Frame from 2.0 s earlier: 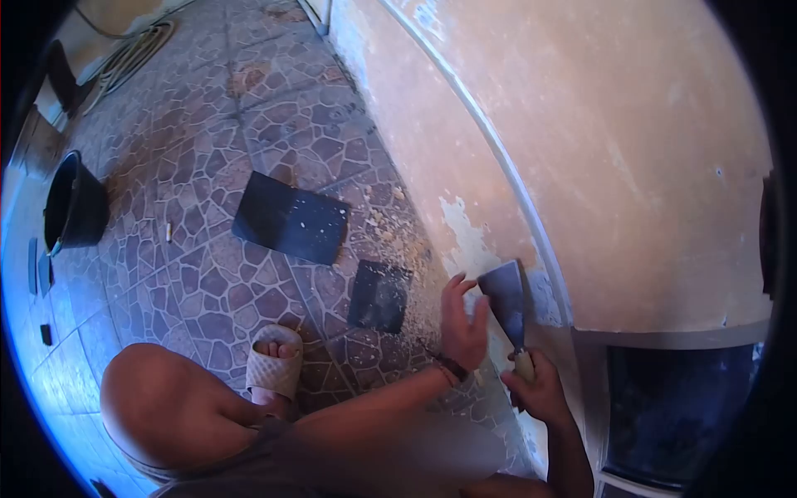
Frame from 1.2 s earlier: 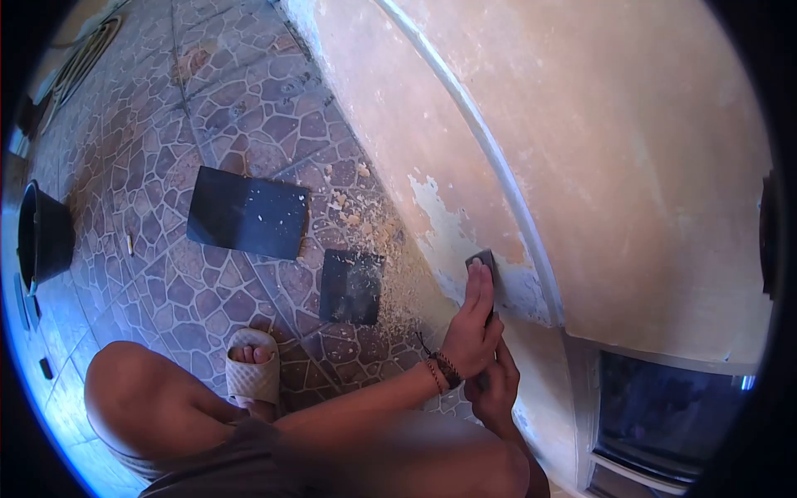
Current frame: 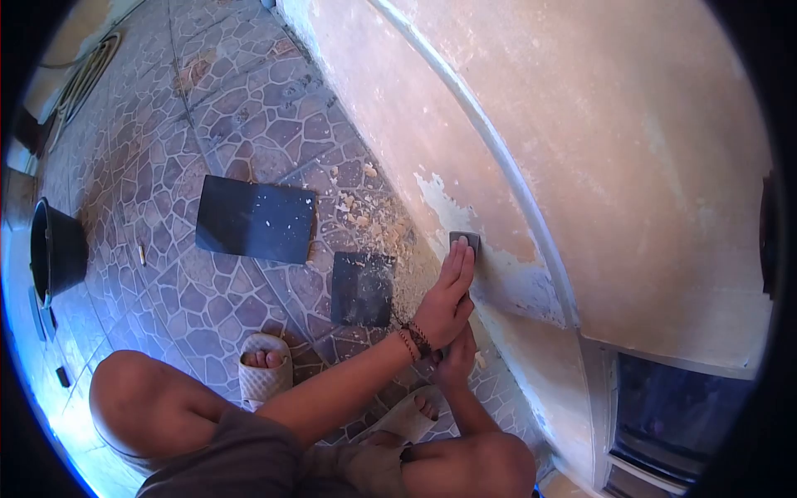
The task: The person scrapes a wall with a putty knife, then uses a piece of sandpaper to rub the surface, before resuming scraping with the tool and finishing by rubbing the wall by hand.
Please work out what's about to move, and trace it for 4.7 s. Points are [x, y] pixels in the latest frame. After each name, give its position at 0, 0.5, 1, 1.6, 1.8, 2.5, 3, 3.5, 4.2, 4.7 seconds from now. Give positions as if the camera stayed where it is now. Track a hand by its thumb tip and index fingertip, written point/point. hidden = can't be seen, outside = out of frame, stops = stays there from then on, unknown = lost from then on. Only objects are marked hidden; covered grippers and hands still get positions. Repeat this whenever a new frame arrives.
metal putty knife with pale handle: [462, 270] [451, 252] [456, 255] [459, 231] [456, 194] [471, 260] [485, 265] [492, 262] [496, 286] [501, 284]
left hand: [460, 290]/[467, 243] [450, 277]/[462, 233] [456, 282]/[467, 239] [457, 264]/[471, 215] [458, 232]/[468, 175] [470, 290]/[485, 248] [487, 297]/[502, 260] [490, 303]/[510, 258] [488, 322]/[513, 287] [494, 324]/[518, 284]
right hand: [463, 325]/[441, 316] [444, 299]/[432, 286] [446, 301]/[434, 292] [451, 285]/[433, 273] [450, 265]/[432, 254] [459, 310]/[452, 293] [449, 314]/[459, 301] [444, 322]/[456, 306] [443, 330]/[464, 312] [461, 326]/[472, 310]

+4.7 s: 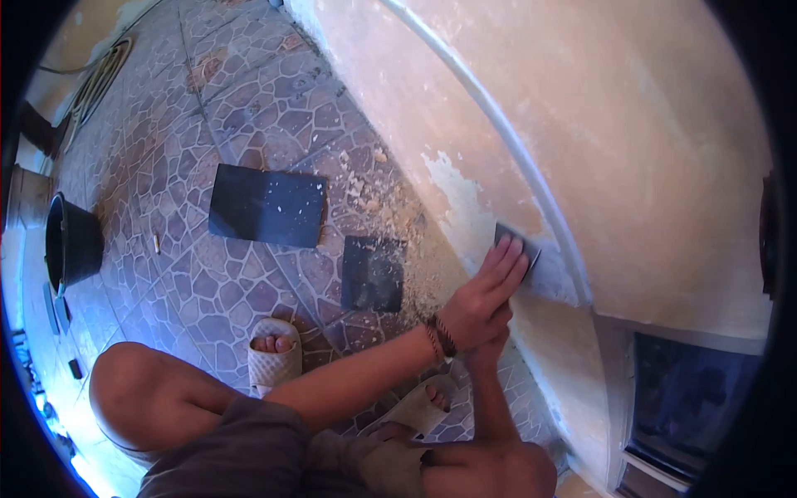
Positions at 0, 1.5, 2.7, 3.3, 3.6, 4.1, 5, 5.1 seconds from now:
metal putty knife with pale handle: [511, 261] [429, 293] [409, 295] [409, 294] [380, 315] [406, 294] [401, 307] [406, 300]
left hand: [504, 303]/[526, 258] [370, 254]/[359, 234] unknown
right hand: [471, 307]/[483, 292] [434, 320]/[443, 304] [411, 337]/[405, 310] [412, 333]/[404, 308] [410, 341]/[400, 315] [411, 333]/[403, 308] [412, 321]/[412, 325] [418, 315]/[425, 323]

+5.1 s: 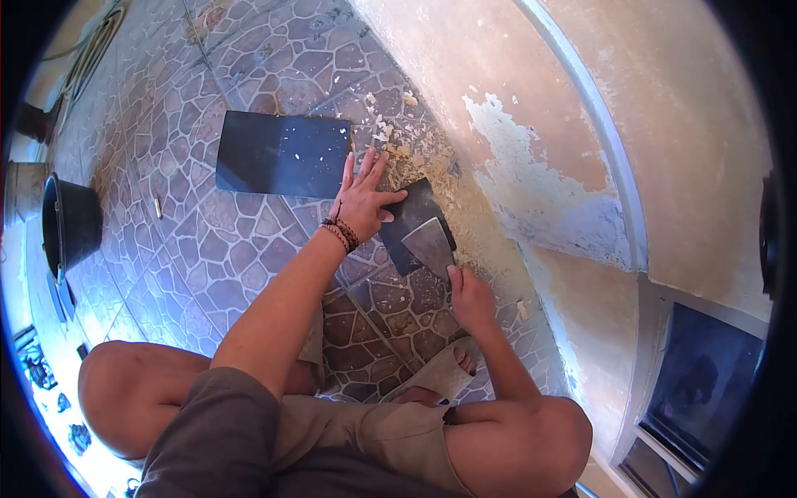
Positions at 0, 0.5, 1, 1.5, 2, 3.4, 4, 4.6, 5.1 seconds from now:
metal putty knife with pale handle: [437, 256] [432, 255] [483, 249] [498, 171] [484, 153] [451, 85] [441, 62] [500, 125] [466, 100]
small dark sandpaper square: [415, 227] [415, 227] [398, 205] stops
right hand: [451, 273]/[457, 281] [449, 269]/[460, 279] [498, 306]/[501, 271] [505, 225]/[518, 187] [472, 190]/[490, 166] [448, 126]/[469, 104] [441, 105]/[460, 88] [513, 200]/[523, 173] [471, 165]/[486, 141]

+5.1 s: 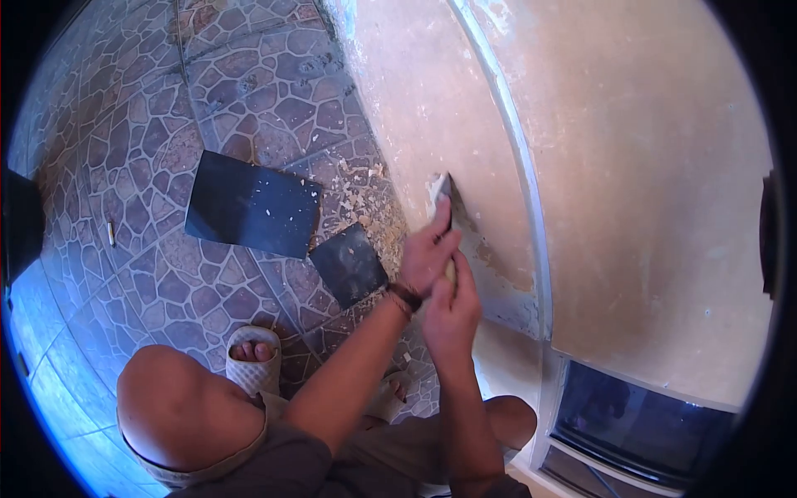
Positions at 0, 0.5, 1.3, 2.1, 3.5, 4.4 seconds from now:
metal putty knife with pale handle: [446, 217] [451, 220] [418, 200] [402, 203] [404, 225] [410, 243]
left hand: [457, 238]/[442, 203] [455, 235]/[445, 201] [431, 215]/[427, 197] [410, 217]/[412, 206] [425, 257]/[422, 248] [419, 262]/[420, 257]
right hand: [448, 282]/[456, 257] [456, 283]/[462, 257] [417, 236]/[429, 216] [385, 234]/[405, 221] [381, 239]/[401, 237] [395, 272]/[410, 266]

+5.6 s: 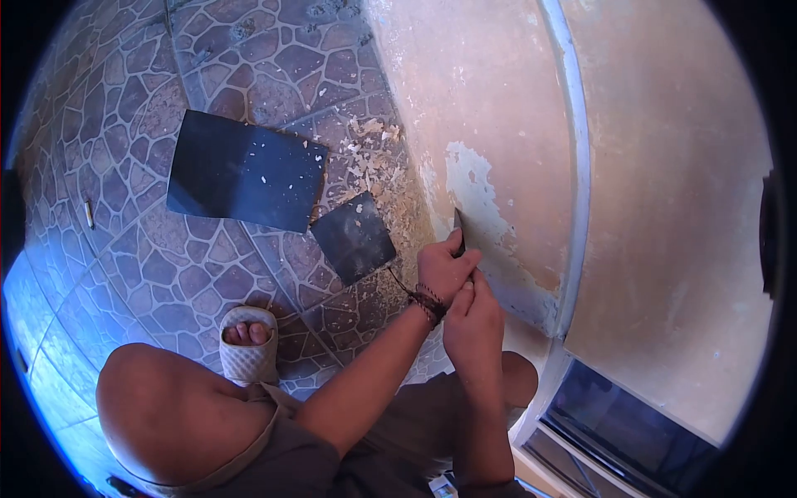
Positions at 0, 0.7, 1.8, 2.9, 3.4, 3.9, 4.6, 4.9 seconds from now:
metal putty knife with pale handle: [460, 243] [464, 248] [452, 252] [445, 246] [443, 238] [457, 249] [459, 239] [462, 243]
left hand: [477, 252]/[463, 246] [476, 251]/[465, 239] [462, 262]/[459, 253] [455, 252]/[453, 251] [452, 242]/[454, 235] [463, 251]/[463, 245] [467, 249]/[469, 243] [470, 253]/[466, 243]
right hand: [469, 286]/[475, 269] [470, 295]/[471, 279] [452, 301]/[464, 283] [444, 288]/[453, 271] [441, 281]/[450, 266] [459, 295]/[466, 275] [456, 289]/[462, 270] [465, 298]/[468, 278]

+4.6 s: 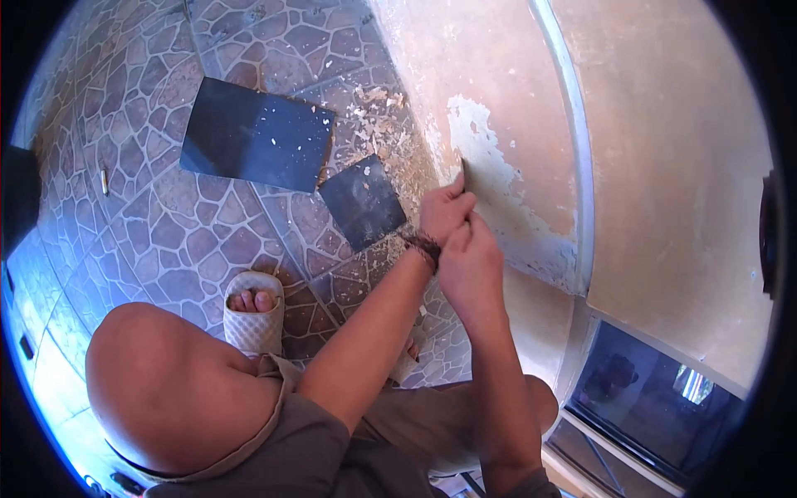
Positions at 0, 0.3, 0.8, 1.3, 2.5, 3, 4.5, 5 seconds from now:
metal putty knife with pale handle: [464, 184] [469, 189] [457, 173] [482, 159] [465, 134] [472, 195] [462, 186] [451, 187]
left hand: [475, 199]/[477, 196] [479, 205]/[474, 199] [469, 189]/[469, 177] [486, 173]/[485, 155] [476, 154]/[481, 149] [479, 205]/[465, 179] [472, 193]/[469, 177] [463, 199]/[459, 184]
right hand: [463, 227]/[470, 214] [474, 236]/[476, 221] [461, 217]/[465, 206] [489, 206]/[491, 190] [458, 190]/[475, 169] [482, 236]/[479, 219] [465, 222]/[456, 205] [467, 218]/[454, 204]

